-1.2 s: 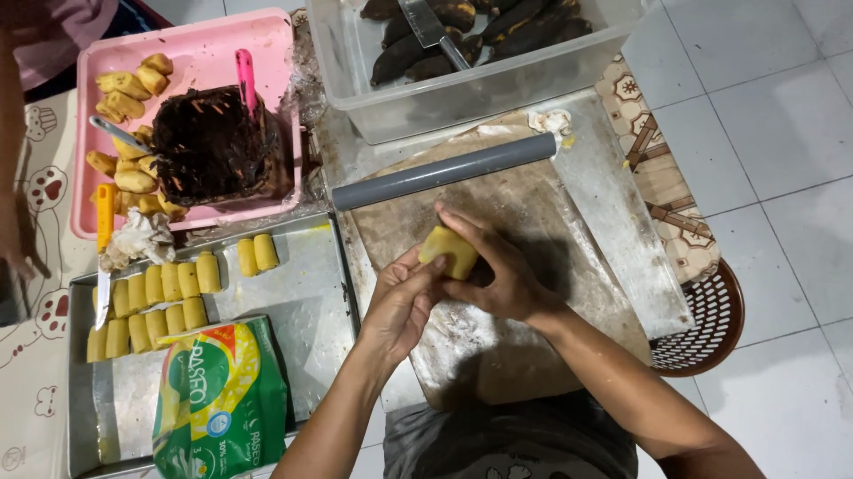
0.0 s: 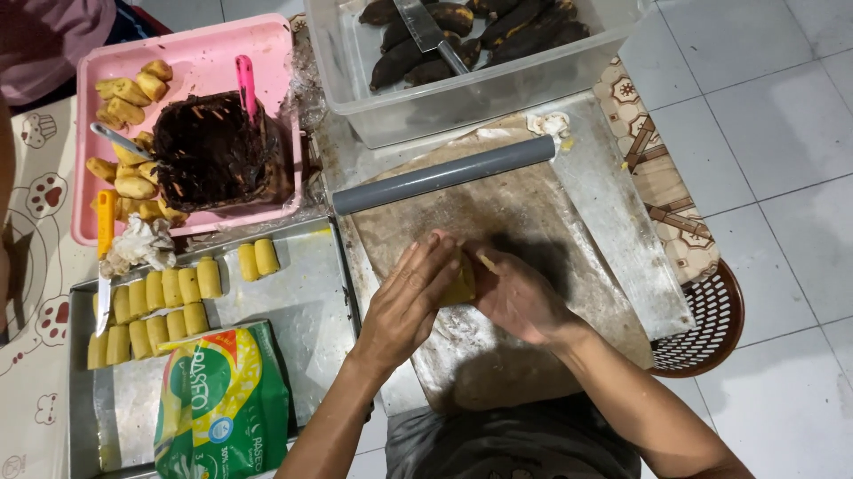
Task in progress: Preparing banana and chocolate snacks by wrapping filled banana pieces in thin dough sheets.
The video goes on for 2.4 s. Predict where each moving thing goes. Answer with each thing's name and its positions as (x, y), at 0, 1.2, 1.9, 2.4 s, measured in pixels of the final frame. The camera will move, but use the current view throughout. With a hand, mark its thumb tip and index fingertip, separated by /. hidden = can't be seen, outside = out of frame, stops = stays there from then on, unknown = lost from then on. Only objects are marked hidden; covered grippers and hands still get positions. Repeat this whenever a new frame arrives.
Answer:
yellow dough-wrapped banana piece: (458, 277) (458, 283) (452, 289) (442, 287)
left hand: (440, 287)/(463, 265) (462, 287)/(462, 262) (451, 295)/(450, 262) (439, 294)/(437, 263)
right hand: (485, 256)/(444, 244) (466, 272)/(448, 243) (462, 262)/(446, 230) (449, 290)/(437, 245)

